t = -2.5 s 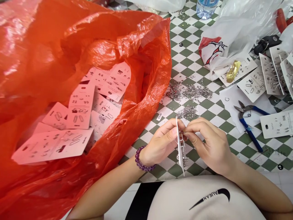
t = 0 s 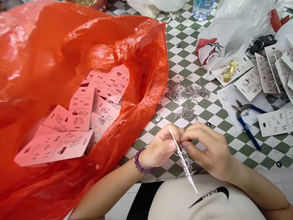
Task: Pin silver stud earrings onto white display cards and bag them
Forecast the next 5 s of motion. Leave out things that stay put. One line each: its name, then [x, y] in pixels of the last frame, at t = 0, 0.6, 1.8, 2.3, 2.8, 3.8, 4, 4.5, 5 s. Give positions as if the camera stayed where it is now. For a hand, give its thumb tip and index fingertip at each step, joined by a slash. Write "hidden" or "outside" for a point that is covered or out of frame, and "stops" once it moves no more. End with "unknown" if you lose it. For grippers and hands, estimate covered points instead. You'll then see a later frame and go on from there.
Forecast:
white earring display card: [183, 161] [186, 164] [194, 126] [189, 119] [194, 113] [215, 142] [211, 144] [206, 142] outside
left hand: [179, 141]/[173, 143] [180, 145]/[176, 146] [180, 127]/[180, 121] [177, 121]/[177, 114] [182, 123]/[180, 111] [192, 152]/[199, 145] [194, 154]/[200, 149] [193, 151]/[196, 154] [194, 154]/[204, 153]
right hand: [184, 141]/[182, 146] [182, 144]/[182, 151] [224, 82]/[234, 64] unknown

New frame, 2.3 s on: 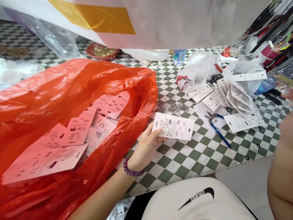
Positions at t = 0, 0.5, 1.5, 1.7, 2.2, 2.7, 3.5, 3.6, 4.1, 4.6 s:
white earring display card: [173, 126] [176, 121] [192, 139] [190, 142] [186, 141] [239, 97] stops
white earring display card: hidden hidden hidden hidden hidden hidden [111, 105] [114, 102] [75, 99] [150, 98]
large red plastic bag: [71, 133] [71, 133] [71, 133] [71, 133] [71, 133] [71, 133] [17, 160] [28, 157] [59, 143] [59, 143]
left hand: [164, 126]/[164, 122] [167, 127]/[166, 120] [175, 148]/[179, 141] [177, 150]/[181, 144] [176, 148]/[178, 148] [177, 150]/[183, 147] [121, 114]/[109, 105] [121, 116]/[109, 107] [60, 112]/[25, 104] [156, 118]/[149, 108]

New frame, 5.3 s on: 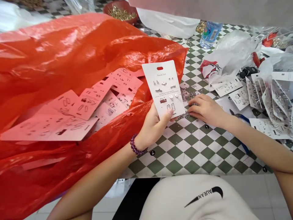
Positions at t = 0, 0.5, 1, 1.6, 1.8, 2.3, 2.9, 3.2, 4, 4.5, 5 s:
white earring display card: [164, 90] [163, 88] [167, 92] [169, 93] [169, 94] [171, 95] [171, 95] [172, 96] [171, 96] [173, 96] [173, 98]
left hand: [173, 109]/[171, 102] [171, 109]/[169, 102] [173, 111]/[170, 101] [174, 111]/[171, 100] [174, 111]/[172, 100] [174, 112]/[173, 101] [175, 113]/[173, 101] stops
right hand: [189, 112]/[188, 112] [197, 107]/[194, 109] [197, 109]/[191, 107] [199, 108]/[194, 109] [202, 107]/[197, 107] [200, 111]/[195, 110] [199, 112]/[200, 114] [201, 112]/[201, 115] [205, 111]/[197, 115] [207, 115]/[204, 114] [204, 116]/[207, 117]

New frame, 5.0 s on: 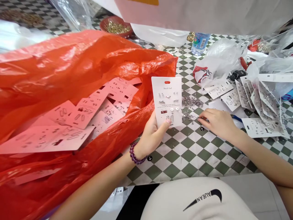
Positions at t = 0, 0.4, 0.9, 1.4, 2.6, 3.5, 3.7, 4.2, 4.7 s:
white earring display card: [167, 102] [168, 102] [169, 103] [168, 104] [180, 107] [168, 98] [167, 98] [163, 105] [163, 120]
left hand: [170, 118]/[170, 106] [171, 118]/[171, 106] [172, 119]/[171, 108] [172, 118]/[171, 108] [177, 128]/[176, 109] [163, 107]/[164, 105] [163, 108]/[165, 103] [168, 117]/[168, 108] [174, 131]/[171, 123]
right hand: [199, 118]/[202, 119] [200, 116]/[201, 119] [200, 116]/[199, 117] [197, 117]/[197, 119] [174, 119]/[178, 122] [198, 106]/[196, 108] [196, 107]/[195, 109] [193, 112]/[191, 114] [177, 131]/[175, 134]

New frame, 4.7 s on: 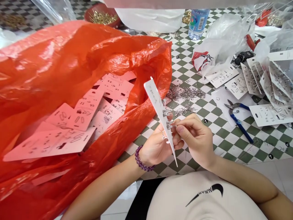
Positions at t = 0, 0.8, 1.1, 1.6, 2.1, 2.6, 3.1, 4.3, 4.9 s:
white earring display card: [161, 116] [160, 124] [162, 124] [177, 130] [164, 93] [163, 92] [166, 100] [167, 101] [169, 102]
left hand: [173, 127]/[171, 118] [177, 127]/[175, 130] [180, 131]/[175, 130] [179, 130]/[182, 133] [163, 107]/[167, 100] [159, 104]/[162, 96] [166, 112]/[164, 104] [166, 113]/[166, 105] [168, 113]/[167, 106]
right hand: [177, 127]/[176, 130] [179, 128]/[177, 132] [177, 129]/[175, 132] [179, 132]/[180, 138] [195, 87]/[192, 89] [192, 79]/[192, 82] [184, 107]/[182, 109] [187, 104]/[187, 108] [186, 109]/[183, 111]

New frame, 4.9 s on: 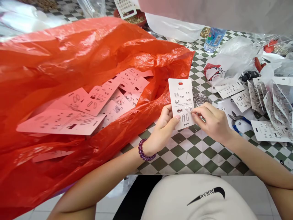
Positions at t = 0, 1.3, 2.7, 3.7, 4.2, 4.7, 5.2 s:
white earring display card: [181, 103] [159, 85] [165, 92] [167, 95] [174, 113] [171, 121] [172, 123]
left hand: [180, 113]/[178, 107] [170, 104]/[164, 101] [174, 106]/[168, 103] [176, 110]/[171, 108] [186, 131]/[175, 125] [189, 140]/[170, 128] [184, 141]/[171, 130]
right hand: [196, 113]/[192, 114] [199, 111]/[197, 115] [188, 100]/[187, 102] [191, 103]/[191, 106] [192, 126]/[191, 127] [188, 134]/[187, 136] [186, 140]/[184, 141]

